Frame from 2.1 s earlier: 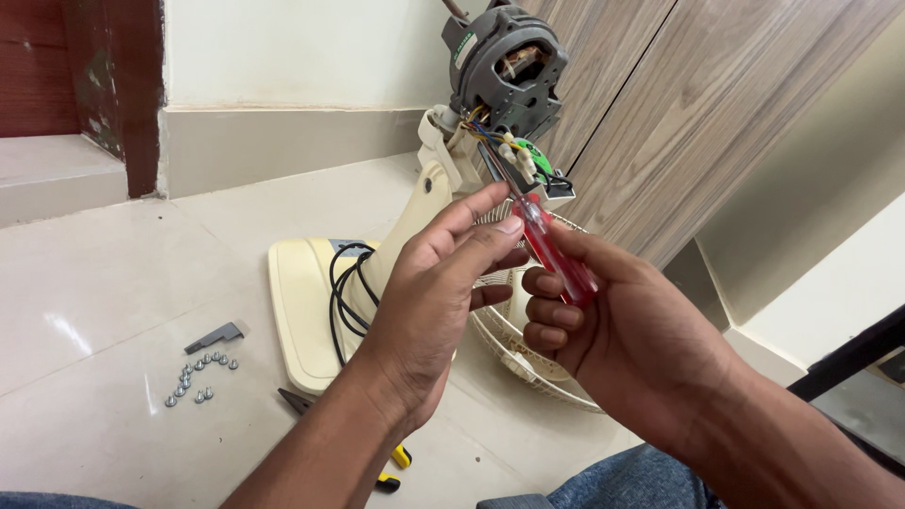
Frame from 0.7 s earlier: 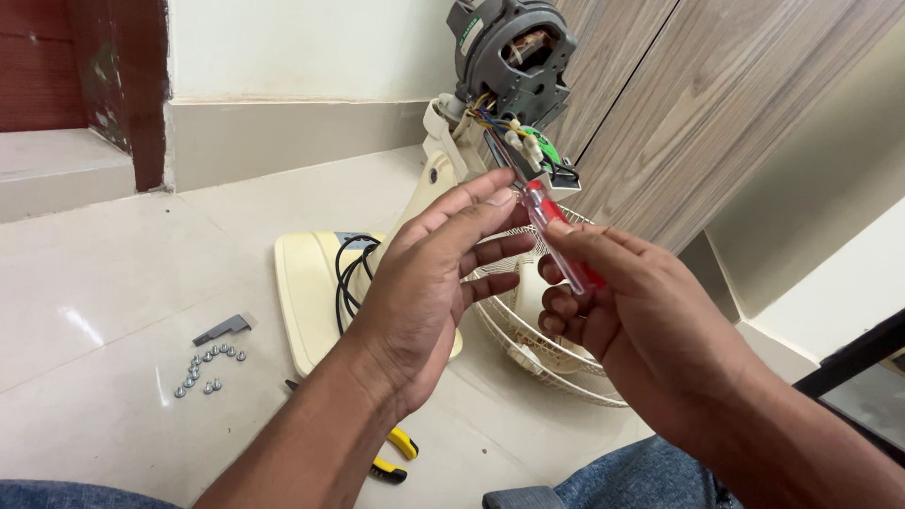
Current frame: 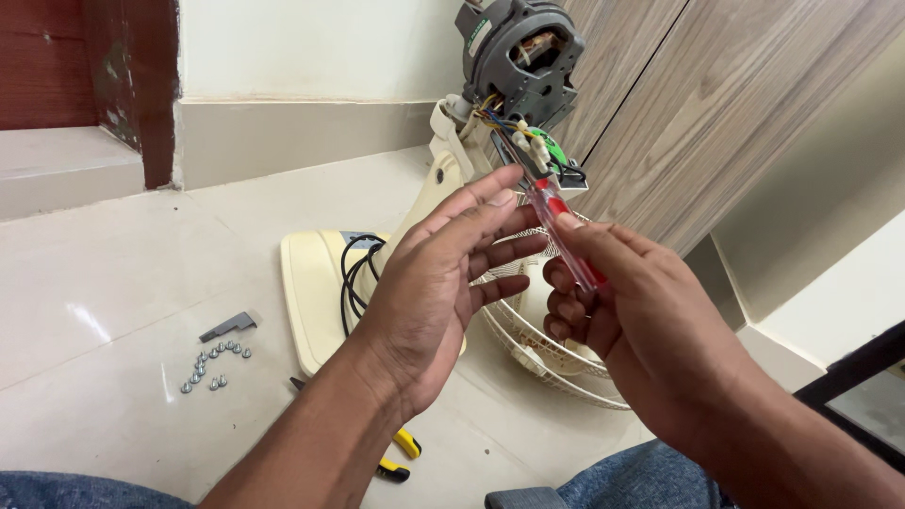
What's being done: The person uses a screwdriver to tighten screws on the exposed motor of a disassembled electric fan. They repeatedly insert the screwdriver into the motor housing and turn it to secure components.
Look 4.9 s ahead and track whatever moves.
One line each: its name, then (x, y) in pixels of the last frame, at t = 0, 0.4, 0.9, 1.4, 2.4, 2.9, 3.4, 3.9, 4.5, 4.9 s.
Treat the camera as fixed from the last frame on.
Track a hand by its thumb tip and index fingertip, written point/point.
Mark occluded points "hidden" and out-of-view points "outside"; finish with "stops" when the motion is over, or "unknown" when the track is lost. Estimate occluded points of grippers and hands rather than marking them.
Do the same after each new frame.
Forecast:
left hand: (496, 198)/(521, 175) (499, 199)/(528, 188) (502, 195)/(536, 185) (505, 201)/(529, 179) (505, 200)/(527, 177) (504, 207)/(523, 183) (501, 207)/(524, 185) (496, 211)/(521, 186) (500, 212)/(540, 189) (496, 208)/(530, 187)
right hand: (580, 224)/(559, 247) (573, 221)/(554, 251) (592, 208)/(554, 244) (591, 213)/(551, 242) (566, 240)/(565, 252) (593, 222)/(551, 264) (577, 230)/(553, 260) (562, 233)/(554, 252) (575, 217)/(548, 248) (587, 212)/(536, 251)

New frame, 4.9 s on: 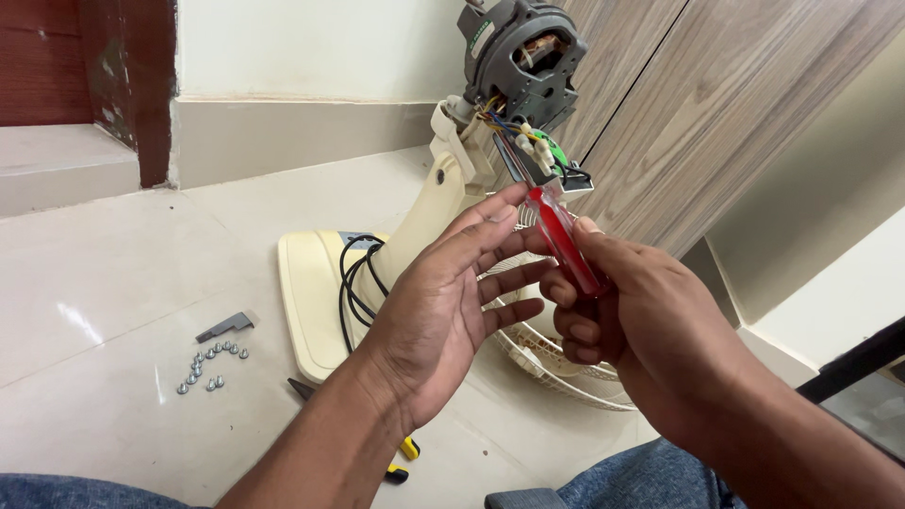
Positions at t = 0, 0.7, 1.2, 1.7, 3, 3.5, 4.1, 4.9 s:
left hand: (500, 212)/(533, 191) (496, 207)/(530, 187) (491, 210)/(535, 192) (500, 209)/(547, 204) (532, 229)/(563, 250) (550, 227)/(554, 253) (569, 219)/(551, 247) (557, 206)/(561, 251)
right hand: (590, 216)/(539, 255) (595, 220)/(545, 249) (586, 207)/(536, 243) (572, 214)/(545, 244) (579, 225)/(552, 247) (586, 231)/(564, 261) (580, 230)/(548, 264) (596, 234)/(564, 261)

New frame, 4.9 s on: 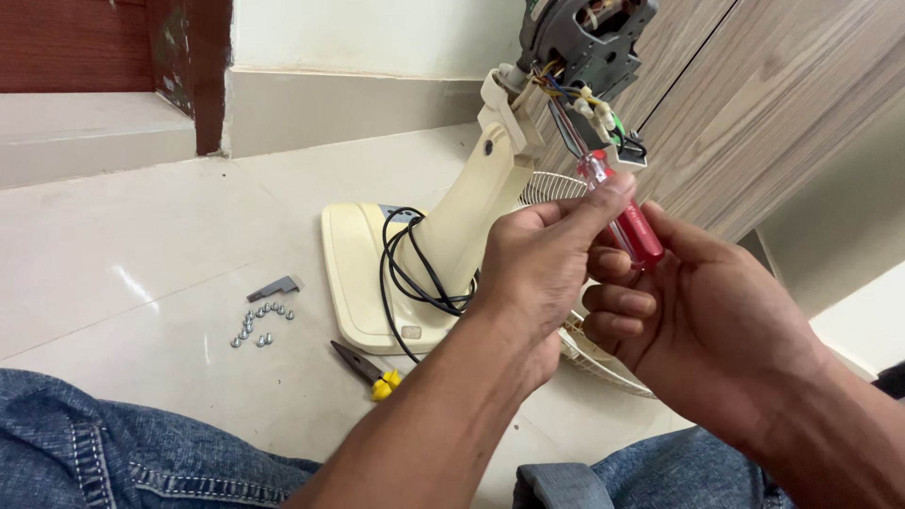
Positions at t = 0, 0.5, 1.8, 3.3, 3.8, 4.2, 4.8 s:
red-handled screwdriver: (608, 188) (605, 199) (610, 229) (653, 200) (661, 193) (630, 202) (643, 208)
gray fan motor: (588, 37) (588, 37) (588, 37) (604, 51) (606, 45) stops
left hand: (619, 178)/(618, 227) (606, 174)/(638, 212) (611, 204)/(600, 253) (548, 1)/outside (522, 70)/outside (526, 72)/outside (523, 79)/outside
right hand: (656, 210)/(621, 237) (641, 206)/(601, 253) (627, 236)/(622, 287) (683, 178)/(604, 199) (695, 182)/(637, 187) (635, 207)/(621, 235) (674, 188)/(606, 215)

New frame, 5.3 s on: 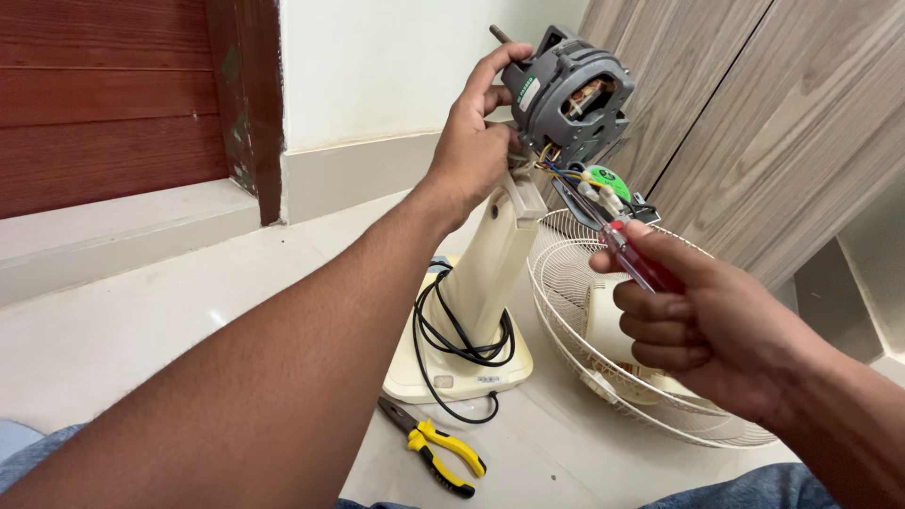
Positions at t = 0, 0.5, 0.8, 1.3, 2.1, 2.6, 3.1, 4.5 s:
red-handled screwdriver: (624, 245) (628, 242) (625, 250) (620, 251) (618, 274) (627, 270) stops
left hand: (505, 143)/(523, 45) (504, 139)/(521, 43) (504, 142)/(524, 44) (508, 142)/(486, 74) (497, 114)/(501, 84) (495, 123)/(502, 91) (508, 134)/(505, 95) (606, 144)/(551, 64)
right hand: (636, 225)/(591, 263) (615, 262)/(634, 250) (643, 231)/(588, 271) (612, 250)/(613, 274) (642, 261)/(608, 282) (632, 285)/(631, 309) (656, 292)/(640, 319) (636, 294)/(639, 315)

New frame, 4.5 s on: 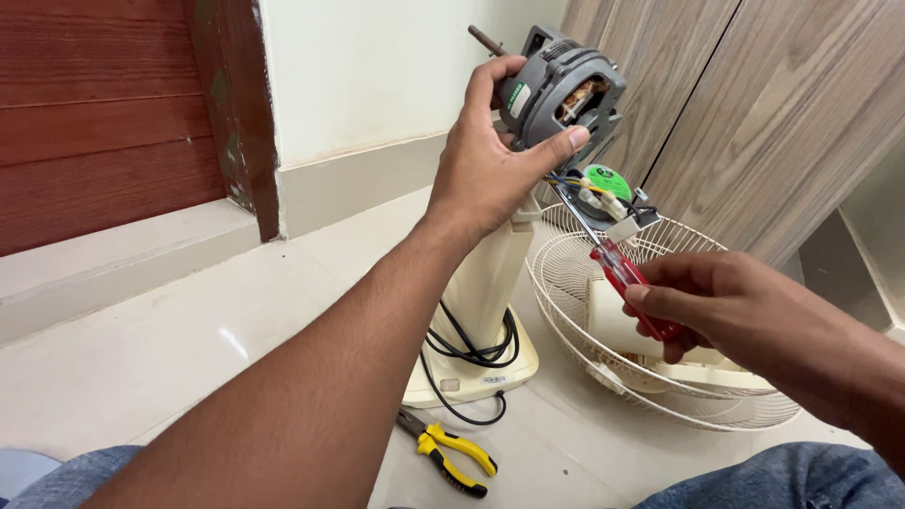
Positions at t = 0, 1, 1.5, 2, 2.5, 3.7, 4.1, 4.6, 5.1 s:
right hand: (626, 287)/(632, 307) (619, 269)/(629, 296) (609, 298)/(623, 302) (619, 293)/(630, 306) (629, 285)/(618, 296) (612, 297)/(624, 294) (633, 269)/(611, 291) (602, 289)/(617, 299) (625, 290)/(627, 300)

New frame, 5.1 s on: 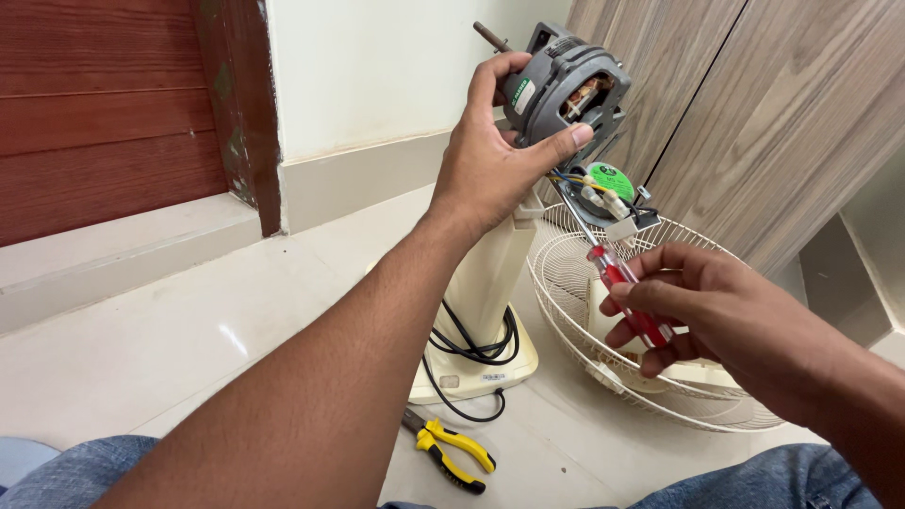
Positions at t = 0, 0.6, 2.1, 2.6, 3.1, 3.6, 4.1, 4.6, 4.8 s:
red-handled screwdriver: (614, 273) (607, 275) (621, 289) (621, 273) (631, 269) (628, 268) (631, 265) stops
left hand: (584, 140)/(522, 59) (584, 138)/(523, 58) (517, 100)/(539, 55) (500, 162)/(525, 51) (526, 159)/(525, 50) stops
right hand: (627, 289)/(629, 299) (619, 285)/(615, 301) (647, 284)/(627, 303) (625, 298)/(632, 303) (651, 273)/(635, 300) (636, 290)/(641, 291) (664, 264)/(637, 288) (650, 267)/(643, 284) (653, 265)/(647, 279)

